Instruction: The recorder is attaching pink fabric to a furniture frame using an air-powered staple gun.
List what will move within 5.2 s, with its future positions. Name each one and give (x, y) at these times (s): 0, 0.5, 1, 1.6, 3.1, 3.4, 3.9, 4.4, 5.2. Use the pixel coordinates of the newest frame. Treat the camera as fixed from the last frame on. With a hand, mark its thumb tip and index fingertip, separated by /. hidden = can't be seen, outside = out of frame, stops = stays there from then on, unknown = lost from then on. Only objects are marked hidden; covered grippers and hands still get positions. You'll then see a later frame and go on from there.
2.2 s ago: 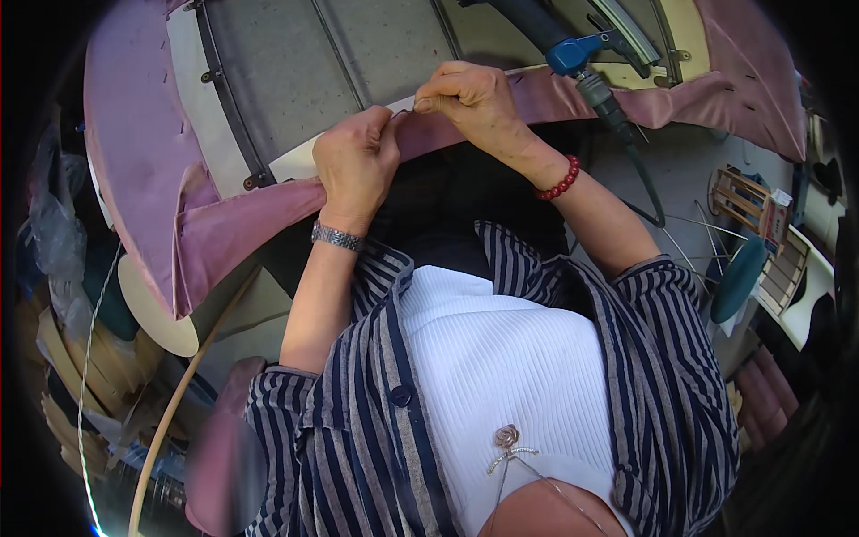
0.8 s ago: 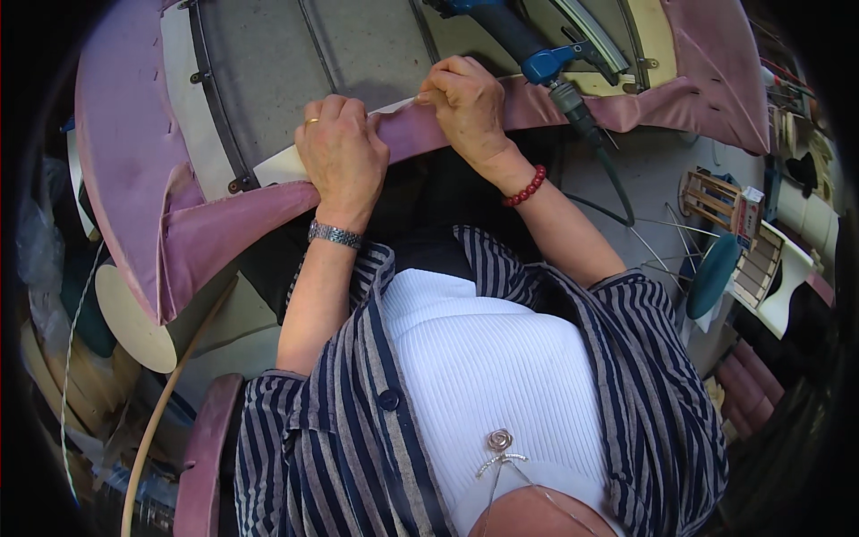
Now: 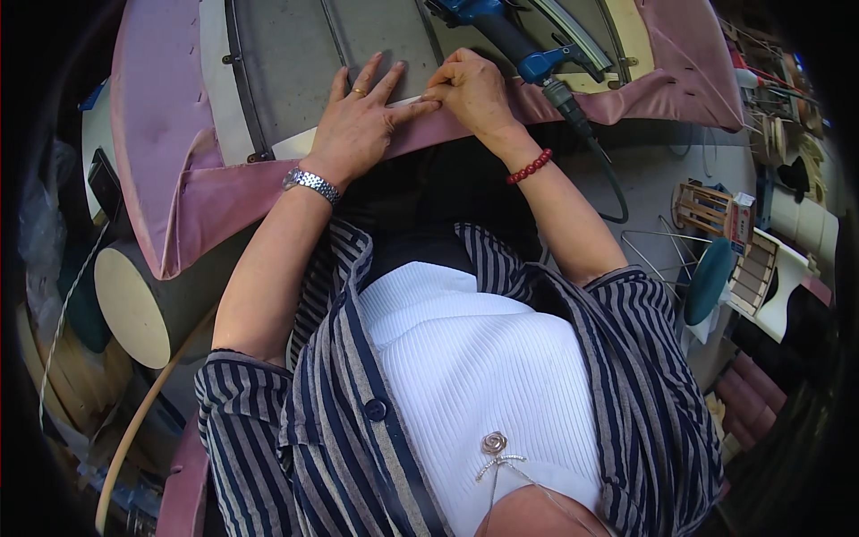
blue pneumatic staple gun: (510, 36) (504, 20) (564, 28) (495, 109) (467, 100) (474, 105) (458, 114) (466, 111) (428, 107)
chair frame with pink fabric: (389, 47) (394, 39) (399, 32) (404, 44) (402, 45) (404, 41) (401, 38) (403, 37) (384, 42)
right hand: (430, 94)/(431, 80) (477, 43)/outside (537, 57)/(553, 60) (510, 147)/(508, 131) (487, 142)/(483, 124) (494, 152)/(491, 131) (481, 158)/(472, 138) (483, 155)/(468, 130) (452, 147)/(446, 129)

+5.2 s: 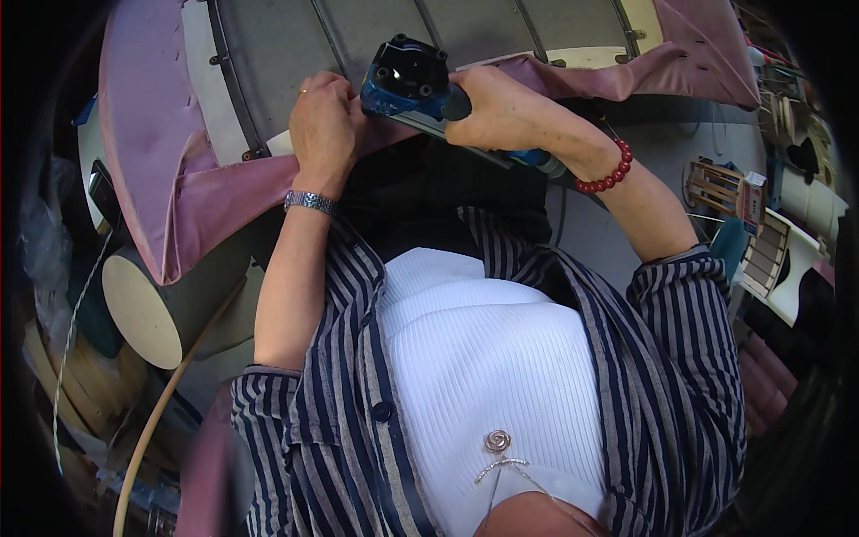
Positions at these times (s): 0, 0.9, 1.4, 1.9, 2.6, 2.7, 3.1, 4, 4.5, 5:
blue pneumatic staple gun: (423, 91) (466, 17) (466, 17) (466, 17) (466, 17) (466, 17) (466, 17) outside (495, 16) (400, 104)
chair frame with pink fabric: (376, 30) (365, 41) (373, 53) (374, 61) (376, 51) (373, 48) (381, 40) (377, 39) (383, 42) (378, 31)
left hand: (354, 97)/(349, 99) (298, 196)/(288, 175) (306, 195)/(285, 200) (308, 190)/(298, 189) (266, 142)/(265, 144) (262, 139)/(261, 131) (305, 139)/(311, 129) (299, 134)/(334, 105) (305, 133)/(336, 103) (305, 129)/(327, 102)
right hand: (452, 130)/(444, 112) (374, 128)/(353, 66) (347, 157)/(341, 148) (337, 155)/(339, 150) (311, 133)/(316, 125) (312, 130)/(318, 121) (324, 115)/(331, 104) (420, 24)/outside (469, 27)/(460, 8) (440, 153)/(432, 133)

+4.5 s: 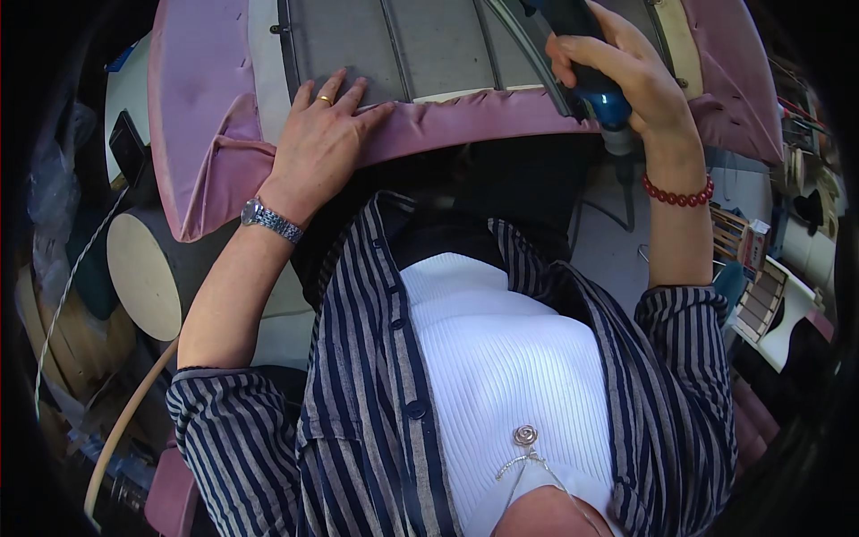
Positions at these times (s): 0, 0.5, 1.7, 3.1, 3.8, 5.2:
blue pneumatic staple gun: (570, 47) (457, 111) (455, 114) (453, 126) (427, 121) (420, 119)
left hand: (351, 122)/(385, 99) (351, 118)/(377, 95) (342, 130)/(328, 123) (338, 142)/(329, 130) (326, 116)/(318, 115) (299, 144)/(286, 139)
right hand: (543, 51)/(533, 31) (487, 164)/(479, 144) (484, 177)/(465, 155) (482, 183)/(453, 153) (465, 177)/(436, 156) (458, 188)/(428, 160)

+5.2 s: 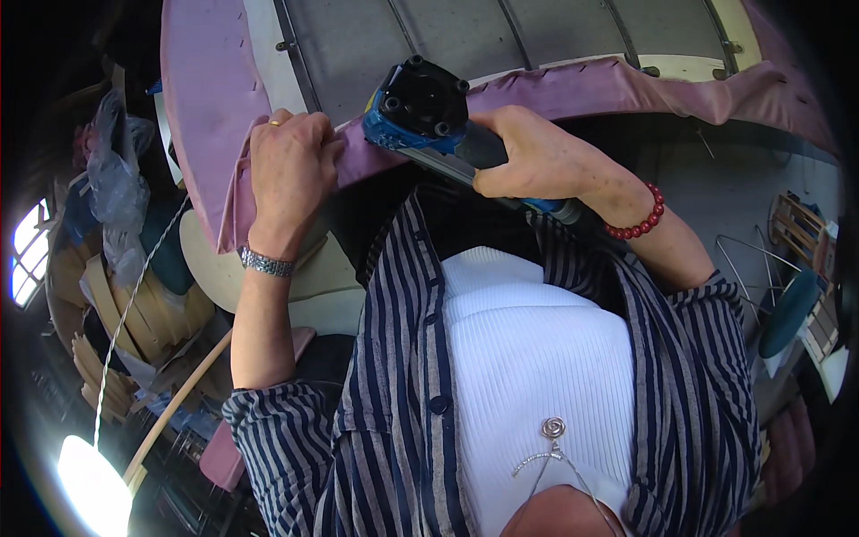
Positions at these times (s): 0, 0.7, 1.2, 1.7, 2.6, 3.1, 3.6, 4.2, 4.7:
blue pneumatic staple gun: (432, 118) (378, 116) (462, 96) (425, 113) (387, 122) (366, 133) (360, 114) (355, 120) (372, 101)
chair frame with pink fabric: (463, 30) (454, 39) (464, 15) (461, 22) (450, 39) (452, 46) (452, 46) (454, 50) (457, 41)
left hand: (335, 147)/(321, 145) (322, 128)/(318, 129) (336, 128)/(317, 129) (306, 179)/(298, 160) (300, 140)/(300, 132) (297, 137)/(301, 131) (291, 128)/(294, 125) (293, 120)/(289, 118) (293, 126)/(283, 127)
right hand: (481, 182)/(456, 153) (430, 164)/(407, 134) (500, 167)/(471, 141) (476, 179)/(461, 155) (444, 184)/(428, 171) (420, 192)/(406, 170) (414, 170)/(394, 151) (401, 176)/(390, 149) (429, 162)/(400, 123)

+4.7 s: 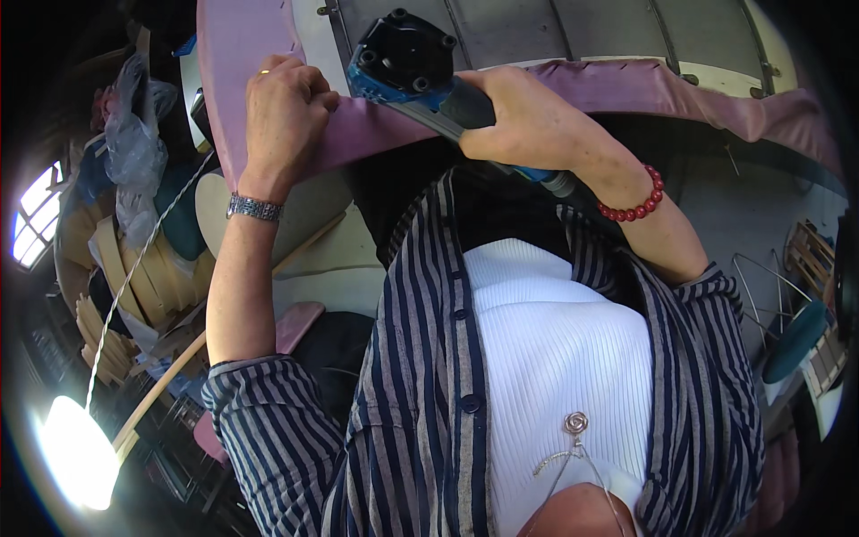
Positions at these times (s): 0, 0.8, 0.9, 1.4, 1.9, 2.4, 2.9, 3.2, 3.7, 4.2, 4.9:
blue pneumatic staple gun: (416, 77) (421, 90) (424, 87) (472, 92) (430, 109) (399, 105) (384, 98) (384, 88) (364, 92) (363, 86) (641, 104)
chair frame with pink fabric: (510, 27) (507, 25) (510, 23) (520, 13) (516, 17) (511, 27) (513, 25) (512, 24) (517, 21) (522, 20) outside
left hand: (327, 95)/(317, 95) (330, 95)/(319, 95) (329, 96)/(320, 94) (284, 89)/(268, 71) (308, 142)/(299, 116) (310, 111)/(307, 102) (304, 98)/(300, 94) (304, 97)/(300, 94) (314, 92)/(309, 81) (316, 83)/(314, 70) (378, 172)/(380, 109)
right hand: (472, 145)/(442, 102) (470, 156)/(447, 135) (477, 154)/(452, 132) (533, 151)/(492, 106) (496, 171)/(453, 127) (462, 169)/(428, 139) (430, 163)/(407, 137) (431, 158)/(411, 136) (417, 159)/(392, 131) (414, 157)/(400, 136) (631, 172)/(633, 162)

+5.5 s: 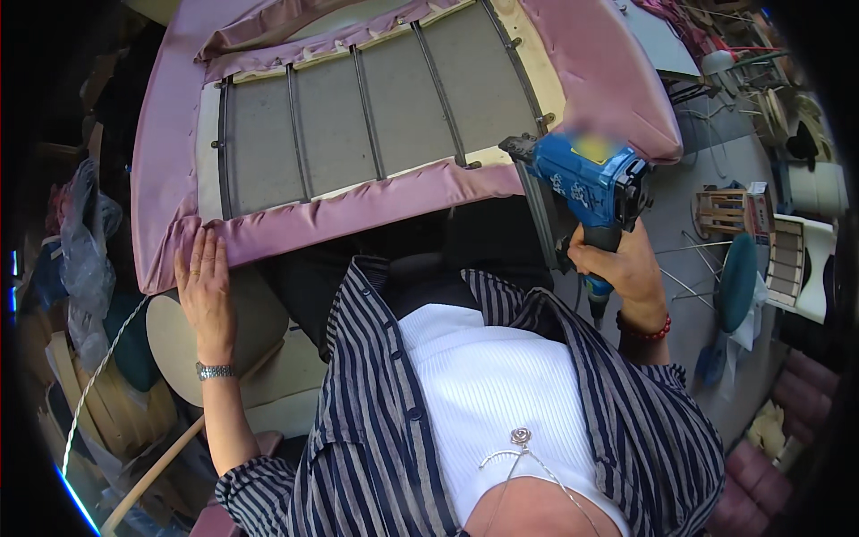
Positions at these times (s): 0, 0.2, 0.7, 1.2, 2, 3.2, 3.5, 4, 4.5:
blue pneumatic staple gun: (588, 185) (670, 216) (650, 75) hidden hidden hidden hidden hidden hidden
chair frame with pink fabric: (376, 114) (383, 112) (403, 76) (383, 89) (391, 110) (391, 120) (387, 119) (384, 117) (385, 110)
left hand: (218, 268)/(218, 232) (334, 238)/(329, 204) (284, 176)/(264, 133) (157, 220)/(132, 216) (474, 212)/(469, 160) (522, 166)/(513, 162) (520, 156)/(509, 151) (520, 145)/(510, 143) (523, 124)/(513, 127)
right hand: (574, 252)/(580, 249) (646, 282)/(637, 223) (640, 100)/(649, 81) (554, 32)/(554, 17) (570, 131)/(548, 92) (542, 149)/(547, 142) (540, 145)/(546, 141) (540, 135)/(540, 132) (538, 116)/(541, 112)

